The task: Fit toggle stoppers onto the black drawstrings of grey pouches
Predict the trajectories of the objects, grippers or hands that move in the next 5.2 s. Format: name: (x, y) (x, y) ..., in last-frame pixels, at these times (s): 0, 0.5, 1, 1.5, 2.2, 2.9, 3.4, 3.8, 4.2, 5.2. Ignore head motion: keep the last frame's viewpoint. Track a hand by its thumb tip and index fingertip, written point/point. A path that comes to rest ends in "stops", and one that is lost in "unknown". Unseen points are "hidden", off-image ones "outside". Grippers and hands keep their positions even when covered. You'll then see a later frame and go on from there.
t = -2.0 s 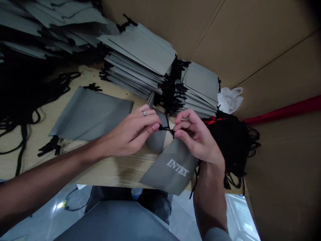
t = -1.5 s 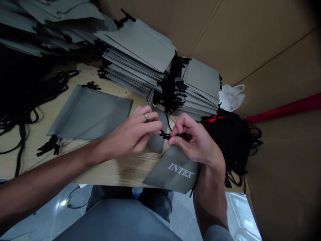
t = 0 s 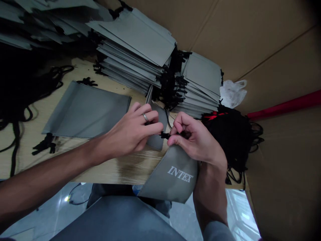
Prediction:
grey drawstring pouch with INTEX logo: (172, 175) (172, 175) (172, 175) (171, 168) (166, 164) (161, 166) (164, 168) (163, 168) (165, 162) (159, 155)
plain grey drawstring pouch: (157, 135) (157, 135) (157, 135) (157, 130) (155, 130) (151, 118) (154, 119) (153, 120) (154, 128) (153, 124)
left hand: (146, 128)/(155, 134) (146, 128)/(155, 134) (147, 128)/(154, 134) (155, 129)/(156, 134) (154, 129)/(157, 129) (153, 132)/(152, 139) (153, 131)/(155, 140) (154, 131)/(156, 140) (156, 126)/(157, 131) (157, 117)/(159, 113)
right hand: (164, 141)/(180, 134) (164, 141)/(181, 134) (164, 142)/(182, 134) (161, 148)/(168, 130) (161, 133)/(160, 129) (153, 139)/(155, 134) (158, 133)/(165, 128) (160, 131)/(166, 126) (162, 128)/(165, 123) (182, 107)/(175, 123)

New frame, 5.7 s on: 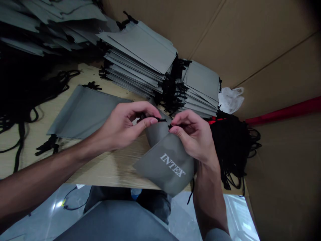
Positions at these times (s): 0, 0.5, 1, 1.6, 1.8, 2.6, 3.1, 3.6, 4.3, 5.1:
grey drawstring pouch with INTEX logo: (168, 164) (169, 169) (169, 169) (167, 167) (172, 162) (165, 163) (162, 167) (161, 166) (164, 165) (165, 167)
plain grey drawstring pouch: (156, 133) (157, 136) (157, 137) (159, 135) (151, 131) (130, 152) (122, 157) (118, 160) (118, 163) (117, 169)
left hand: (161, 121)/(160, 119) (162, 125)/(160, 125) (161, 128)/(160, 129) (165, 130)/(158, 130) (158, 115)/(142, 126) (152, 122)/(160, 120) (155, 120)/(156, 121) (156, 124)/(156, 127) (154, 125)/(158, 129) (154, 128)/(154, 131)
right hand: (168, 128)/(169, 124) (159, 136)/(174, 133) (158, 135)/(173, 133) (166, 129)/(170, 130) (175, 116)/(176, 118) (163, 125)/(164, 123) (161, 125)/(169, 125) (163, 125)/(160, 122) (162, 128)/(160, 124) (160, 130)/(158, 128)

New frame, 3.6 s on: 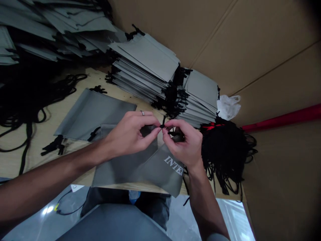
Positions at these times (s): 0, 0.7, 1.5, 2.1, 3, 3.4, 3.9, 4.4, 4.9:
grey drawstring pouch with INTEX logo: (164, 169) (166, 168) (166, 170) (165, 171) (167, 176) (164, 173) (165, 178) (173, 170) (169, 175)
plain grey drawstring pouch: (123, 162) (123, 165) (120, 170) (119, 175) (119, 170) (118, 172) (124, 174) (123, 160) (120, 159)
left hand: (159, 128)/(159, 131) (158, 130)/(161, 133) (156, 132)/(156, 134) (157, 134)/(156, 138) (157, 133)/(157, 135) (158, 135)/(155, 139) (158, 137)/(157, 136) (157, 134)/(157, 138) (156, 136)/(152, 143)
right hand: (166, 130)/(163, 127) (164, 132)/(162, 128) (162, 134)/(160, 132) (160, 138)/(161, 133) (160, 137)/(162, 132) (160, 138)/(160, 135) (162, 136)/(163, 133) (163, 139)/(165, 125) (162, 138)/(164, 135)

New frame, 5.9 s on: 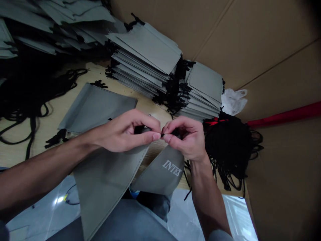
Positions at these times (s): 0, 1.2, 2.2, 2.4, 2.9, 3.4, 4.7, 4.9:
grey drawstring pouch with INTEX logo: (162, 171) (163, 161) (167, 167) (167, 167) (168, 167) (167, 168) (161, 163) (162, 164)
plain grey drawstring pouch: (108, 174) (111, 160) (114, 161) (114, 162) (113, 163) (114, 161) (116, 158) (116, 157)
left hand: (161, 135)/(147, 144) (160, 124)/(159, 123) (162, 126)/(162, 127) (163, 127)/(162, 128) (164, 128)/(162, 129) (162, 137)/(162, 131) (165, 127)/(165, 122) (165, 126)/(164, 123)
right hand: (159, 136)/(165, 134) (171, 127)/(172, 126) (169, 135)/(176, 134) (167, 135)/(175, 135) (167, 135)/(174, 136) (166, 137)/(169, 137) (159, 127)/(163, 125) (159, 133)/(167, 125)

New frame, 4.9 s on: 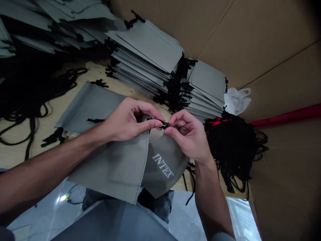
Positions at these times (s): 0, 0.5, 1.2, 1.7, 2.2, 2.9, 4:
plain grey drawstring pouch: (116, 159) (114, 161) (112, 163) (110, 164) (110, 164) (111, 162) (110, 153)
left hand: (167, 127)/(165, 123) (166, 128)/(166, 124) (165, 125)/(164, 125) (162, 129)/(164, 127) (162, 129)/(164, 126) (159, 131)/(159, 128) (156, 128)/(157, 134)
right hand: (160, 134)/(169, 126) (161, 136)/(174, 127) (161, 136)/(175, 128) (161, 137)/(173, 129) (160, 140)/(169, 124) (163, 129)/(163, 127) (162, 132)/(159, 129)

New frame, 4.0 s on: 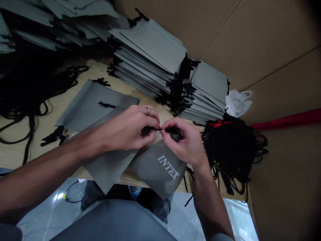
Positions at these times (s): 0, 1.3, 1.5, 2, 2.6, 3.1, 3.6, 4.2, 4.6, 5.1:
grey drawstring pouch with INTEX logo: (161, 167) (163, 168) (161, 163) (160, 168) (155, 173) (155, 167) (163, 158) (160, 159) (161, 163) (164, 163)
plain grey drawstring pouch: (111, 154) (114, 144) (115, 141) (115, 139) (117, 136) (111, 133) (120, 124) stops
left hand: (158, 129)/(159, 135) (153, 127)/(154, 135) (159, 128)/(156, 133) (159, 128)/(152, 137) (156, 132)/(146, 139) (161, 123)/(160, 128) (164, 124)/(163, 122) (163, 117)/(163, 118) (165, 119)/(162, 120) (164, 120)/(162, 123)
right hand: (164, 133)/(161, 130) (167, 129)/(168, 126) (163, 130)/(164, 127) (161, 132)/(163, 130) (162, 133)/(167, 131) (172, 125)/(167, 123) (176, 121)/(178, 118) (175, 125)/(173, 122) (170, 129)/(177, 125) (172, 128)/(177, 128)

